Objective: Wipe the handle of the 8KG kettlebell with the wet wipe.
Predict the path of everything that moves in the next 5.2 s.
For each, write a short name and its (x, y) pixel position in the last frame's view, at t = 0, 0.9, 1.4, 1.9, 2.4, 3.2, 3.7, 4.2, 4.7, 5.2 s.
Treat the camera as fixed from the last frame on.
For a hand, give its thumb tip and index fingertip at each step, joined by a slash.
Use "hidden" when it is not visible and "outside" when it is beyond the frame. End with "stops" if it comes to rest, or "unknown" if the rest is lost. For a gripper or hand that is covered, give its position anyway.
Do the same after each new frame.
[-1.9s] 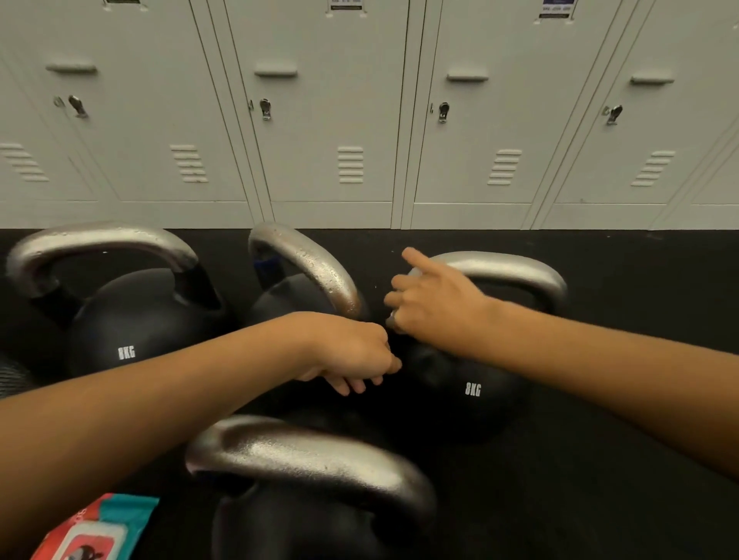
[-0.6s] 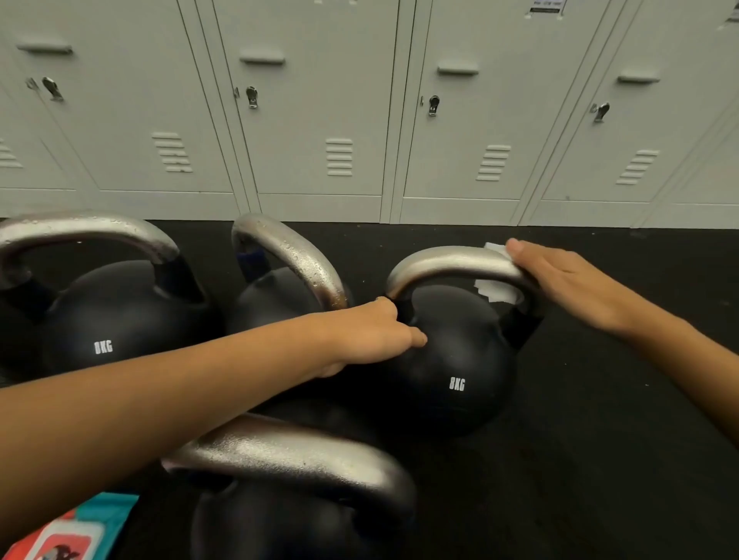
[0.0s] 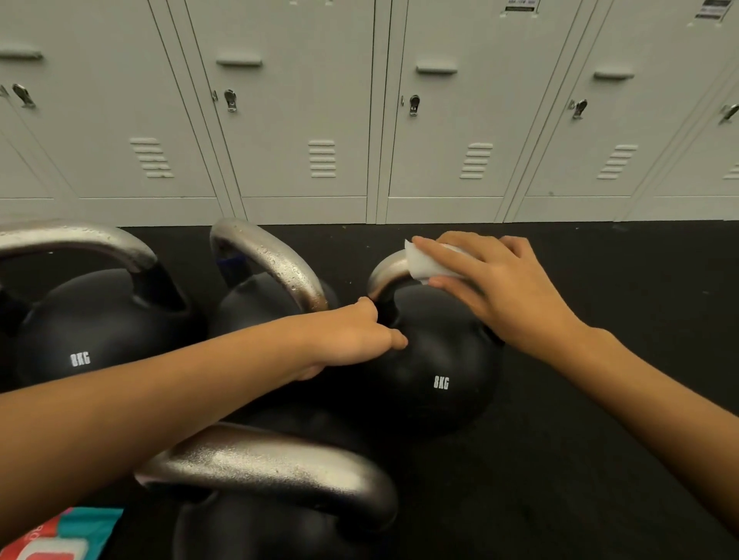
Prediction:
white wet wipe: (425, 263) (381, 261) (465, 287) (407, 293) (451, 283) (471, 258) (515, 282) (527, 303) (507, 325) (503, 321)
left hand: (414, 338)/(382, 312) (405, 336)/(391, 322) (405, 334)/(387, 318) (408, 333)/(381, 316) (407, 326)/(394, 325) (412, 310)/(363, 229) (419, 308)/(360, 251) (417, 307)/(360, 250) (414, 307)/(360, 256) (414, 310)/(364, 256)
right hand: (436, 277)/(419, 237) (368, 252)/(409, 268) (423, 236)/(434, 279) (372, 265)/(389, 285) (431, 234)/(461, 267) (479, 282)/(485, 235) (496, 295)/(523, 253) (559, 282)/(489, 285) (522, 317)/(510, 292) (488, 328)/(513, 296)

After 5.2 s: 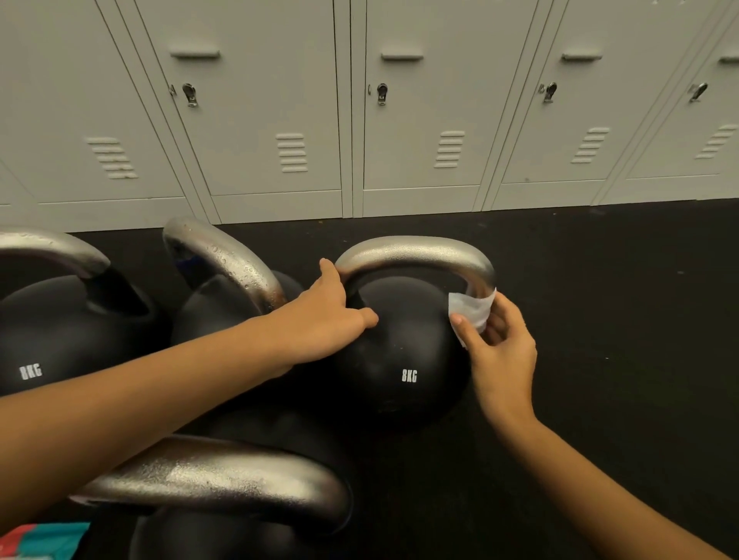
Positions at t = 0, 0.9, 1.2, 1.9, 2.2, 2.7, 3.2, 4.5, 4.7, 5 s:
white wet wipe: (470, 311) (480, 312) (474, 258) (376, 301) (353, 302) (354, 298) (375, 301) (439, 249) (475, 291) (474, 280)
left hand: (376, 304)/(326, 250) (374, 307)/(336, 264) (362, 319)/(348, 288) (357, 325)/(353, 286) (340, 328)/(352, 293) (355, 323)/(356, 291) (352, 324)/(349, 287) (362, 322)/(356, 292) (361, 320)/(355, 290) (363, 325)/(336, 256)
right hand: (455, 318)/(480, 285) (499, 297)/(457, 305) (489, 255)/(464, 243) (385, 282)/(358, 279) (355, 299)/(333, 294) (363, 280)/(341, 279) (394, 282)/(366, 275) (448, 271)/(446, 241) (462, 294)/(490, 261) (460, 284)/(480, 251)

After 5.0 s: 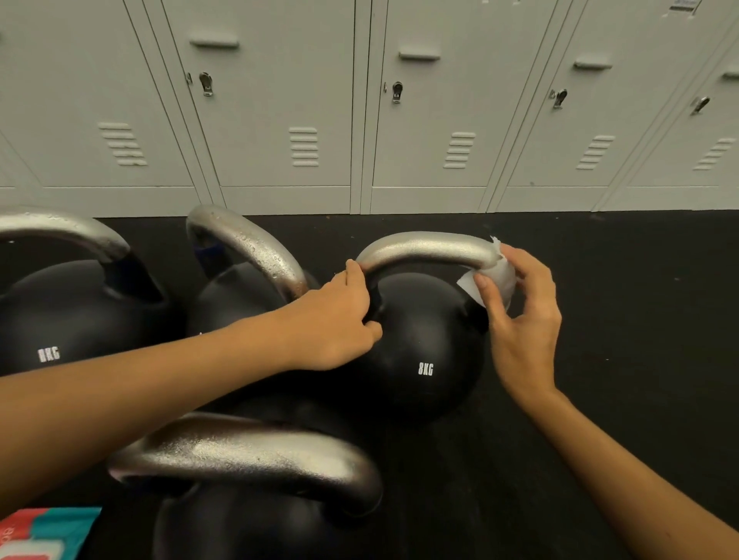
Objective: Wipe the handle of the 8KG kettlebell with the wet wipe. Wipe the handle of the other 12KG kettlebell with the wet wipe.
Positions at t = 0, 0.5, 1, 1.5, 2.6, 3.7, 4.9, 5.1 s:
white wet wipe: (494, 277) (431, 250) (447, 250) (380, 255) hidden (489, 270) (322, 313) (323, 336)
left hand: (386, 318)/(358, 249) (355, 293)/(366, 271) (467, 201)/(446, 237) (399, 239)/(401, 279) (481, 224)/(465, 214) (288, 275)/(309, 279) (260, 363)/(259, 282) (262, 360)/(262, 283)
right hand: (480, 281)/(500, 249) (435, 230)/(417, 231) (510, 213)/(484, 207) (486, 228)/(461, 236) (531, 214)/(514, 202) (502, 239)/(471, 236) (319, 278)/(288, 282) (318, 309)/(288, 304)

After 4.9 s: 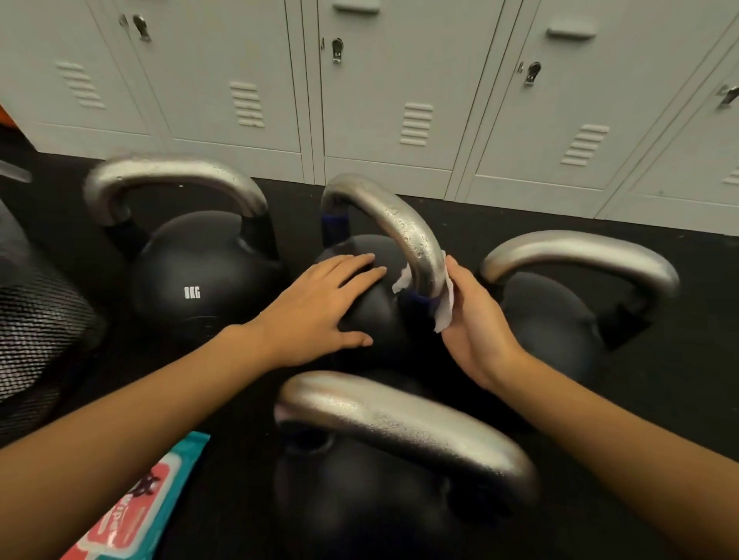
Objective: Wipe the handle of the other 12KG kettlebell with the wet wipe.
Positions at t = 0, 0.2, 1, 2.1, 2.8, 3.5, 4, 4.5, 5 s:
white wet wipe: (441, 300) (443, 324) (433, 288) (405, 269) (435, 296) (435, 315) (434, 323) (414, 334) (392, 327)
left hand: (375, 338)/(385, 258) (377, 336)/(386, 259) (376, 338)/(387, 261) (376, 338)/(386, 261) (376, 337)/(387, 259) (375, 335)/(384, 258) (376, 331)/(381, 263) (408, 315)/(402, 311) (391, 301)/(387, 294)
right hand: (445, 264)/(409, 263) (443, 295)/(411, 285) (436, 281)/(440, 241) (427, 228)/(394, 234) (429, 252)/(397, 279) (444, 283)/(413, 277) (426, 320)/(436, 299) (409, 322)/(417, 315) (405, 322)/(412, 334)

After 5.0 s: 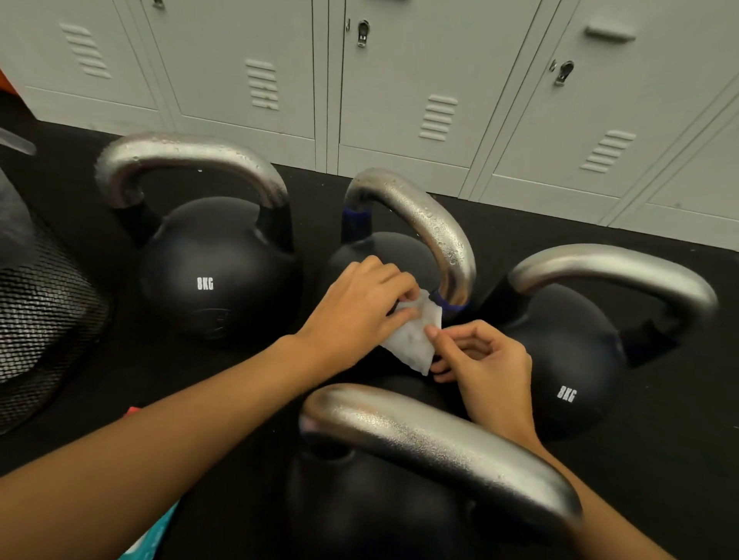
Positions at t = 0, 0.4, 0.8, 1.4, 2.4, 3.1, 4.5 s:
white wet wipe: (415, 333) (423, 351) (419, 323) (421, 329) (421, 317) (452, 311) (447, 283)
left hand: (415, 306)/(409, 298) (406, 344)/(415, 325) (408, 317)/(415, 288) (407, 330)/(413, 293) (418, 310)/(425, 301) (450, 304)/(446, 289) (444, 269)/(458, 263)
right hand: (428, 329)/(434, 342) (435, 339)/(443, 345) (432, 328)/(437, 337) (471, 303)/(462, 276) (475, 293)/(451, 276) (477, 292)/(453, 278) (508, 286)/(457, 275)

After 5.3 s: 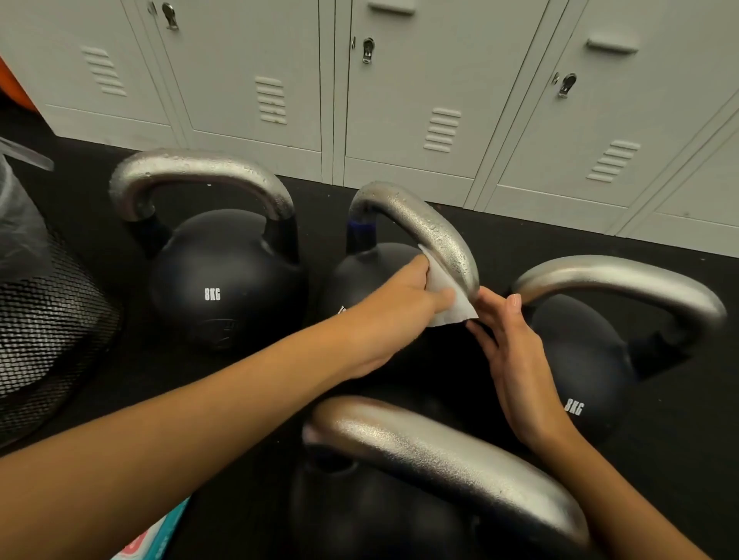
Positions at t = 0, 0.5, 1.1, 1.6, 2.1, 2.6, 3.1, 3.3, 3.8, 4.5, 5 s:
white wet wipe: (448, 294) (412, 248) (431, 278) (435, 297) (437, 299) (429, 308) (448, 288) (470, 300) (463, 308) (456, 306) (451, 328)
left hand: (458, 290)/(457, 276) (420, 263)/(424, 227) (431, 289)/(455, 260) (430, 315)/(454, 294) (426, 311)/(447, 304) (421, 320)/(458, 310) (452, 308)/(486, 247) (429, 313)/(489, 239) (444, 313)/(448, 279) (448, 299)/(424, 274) (405, 317)/(406, 280)
right hand: (511, 300)/(464, 287) (506, 298)/(454, 286) (504, 299)/(455, 284) (506, 295)/(458, 283) (515, 296)/(466, 285) (488, 302)/(468, 285) (441, 292)/(435, 284) (472, 294)/(467, 294) (486, 305)/(511, 289) (460, 297)/(462, 260) (449, 327)/(465, 283)

